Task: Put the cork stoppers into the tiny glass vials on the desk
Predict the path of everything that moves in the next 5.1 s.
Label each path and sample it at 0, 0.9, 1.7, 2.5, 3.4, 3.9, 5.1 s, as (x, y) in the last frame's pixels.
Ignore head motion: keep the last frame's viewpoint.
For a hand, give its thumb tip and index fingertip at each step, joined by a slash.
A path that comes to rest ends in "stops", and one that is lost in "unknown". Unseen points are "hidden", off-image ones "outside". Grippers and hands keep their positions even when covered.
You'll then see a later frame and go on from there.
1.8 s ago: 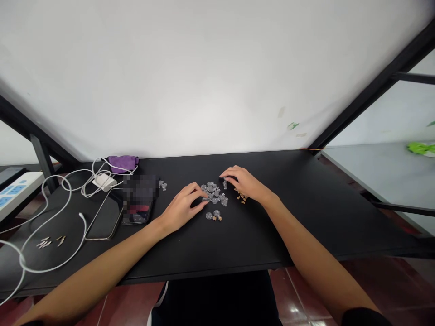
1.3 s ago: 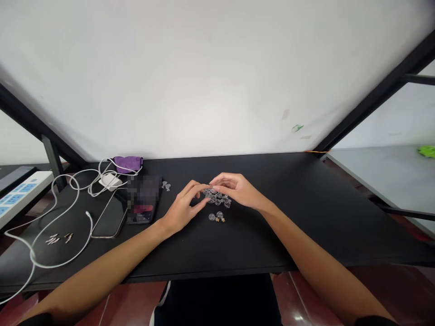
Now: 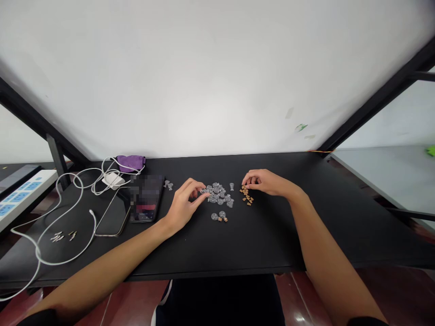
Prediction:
small cork stopper: (243, 186) (216, 190) (213, 190) (213, 192) stops
right hand: (244, 187)/(244, 187) (218, 192)/(217, 189) (215, 193)/(213, 191) (214, 192)/(213, 192) (213, 192)/(213, 194) (213, 192)/(214, 194) (218, 195)/(216, 194)

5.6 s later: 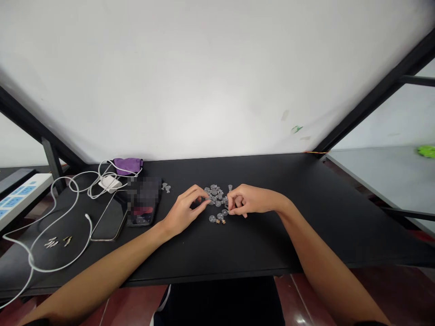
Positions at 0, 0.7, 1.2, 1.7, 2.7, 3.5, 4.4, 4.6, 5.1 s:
tiny glass vial: (230, 187) (230, 187) (228, 189) (213, 195) (207, 197) stops
small cork stopper: hidden hidden hidden hidden (239, 189) (216, 193) stops
right hand: (230, 214)/(234, 213) (231, 178)/(235, 183) (228, 188)/(230, 188) (216, 201)/(217, 196) (236, 189)/(243, 191) (217, 197)/(216, 194) stops

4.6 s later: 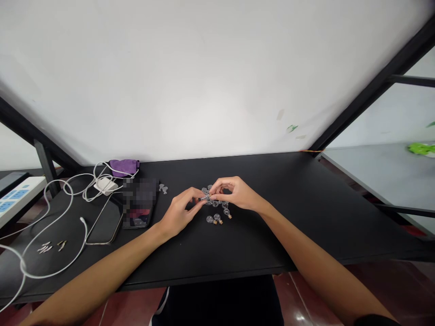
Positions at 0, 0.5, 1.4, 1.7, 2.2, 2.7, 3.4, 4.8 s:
tiny glass vial: (207, 197) (207, 198) (207, 200) (207, 201) (207, 202) (208, 201) (209, 203) (219, 208)
small cork stopper: (210, 196) (210, 196) (210, 198) (211, 198) (211, 199) (211, 198) (211, 202) (222, 207)
left hand: (205, 202)/(205, 200) (206, 203)/(205, 200) (206, 205)/(205, 202) (206, 206)/(205, 202) (208, 207)/(204, 205) (207, 207)/(204, 204) (210, 209)/(208, 204) (207, 206)/(206, 210)
right hand: (211, 198)/(211, 195) (211, 197)/(210, 196) (211, 198)/(212, 199) (211, 199)/(212, 199) (211, 199)/(212, 200) (210, 199)/(211, 200) (213, 205)/(213, 205) (221, 209)/(225, 208)

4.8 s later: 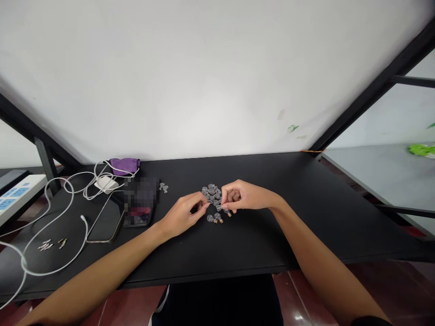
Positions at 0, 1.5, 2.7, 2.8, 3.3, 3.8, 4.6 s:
tiny glass vial: (220, 207) (224, 217) stops
small cork stopper: (222, 206) (226, 221) stops
right hand: (222, 209)/(226, 208) (224, 219)/(226, 214) (221, 192)/(227, 197) stops

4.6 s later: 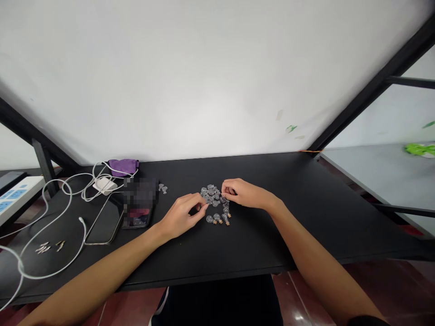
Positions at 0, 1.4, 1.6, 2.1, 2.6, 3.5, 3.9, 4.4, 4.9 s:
tiny glass vial: (222, 198) (208, 201) (208, 201) (204, 198) (199, 199) (200, 196) (203, 192) stops
small cork stopper: hidden hidden hidden hidden (236, 199) (224, 193) (211, 188) (210, 189) (208, 190)
left hand: (206, 206)/(204, 211) (206, 206)/(207, 205) (206, 206)/(207, 205) (203, 202)/(201, 204) (199, 199)/(193, 206) (202, 198)/(201, 198) (202, 193)/(200, 190) (203, 193)/(199, 189) (205, 195)/(202, 190)
right hand: (223, 194)/(227, 198) (210, 199)/(211, 202) (211, 200)/(209, 202) (221, 192)/(223, 195) (236, 202)/(238, 200) (225, 195)/(226, 194) (214, 191)/(212, 191) stops

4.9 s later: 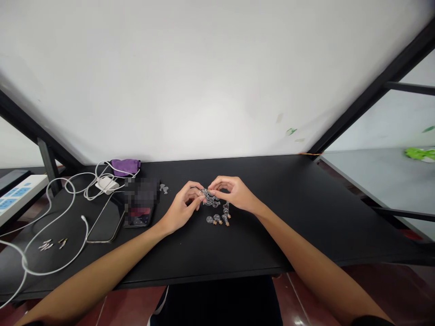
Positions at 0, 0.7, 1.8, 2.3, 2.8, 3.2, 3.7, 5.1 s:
tiny glass vial: (205, 193) (205, 193) (206, 195) (207, 198) (209, 215) (212, 215) (210, 219) (210, 219)
small cork stopper: (209, 191) (208, 193) (209, 193) (210, 195) (212, 203) (213, 209) (215, 218) (215, 218)
left hand: (205, 195)/(203, 190) (205, 197)/(203, 194) (204, 198)/(202, 199) (208, 201)/(206, 200) (212, 211)/(206, 217) (213, 217)/(207, 220) (213, 212)/(208, 218) (206, 202)/(209, 197)
right hand: (211, 193)/(209, 190) (211, 195)/(209, 193) (209, 194)/(209, 195) (210, 196)/(208, 195) (217, 185)/(213, 188) (218, 182)/(215, 186) (227, 198)/(224, 199) (235, 188)/(238, 190)

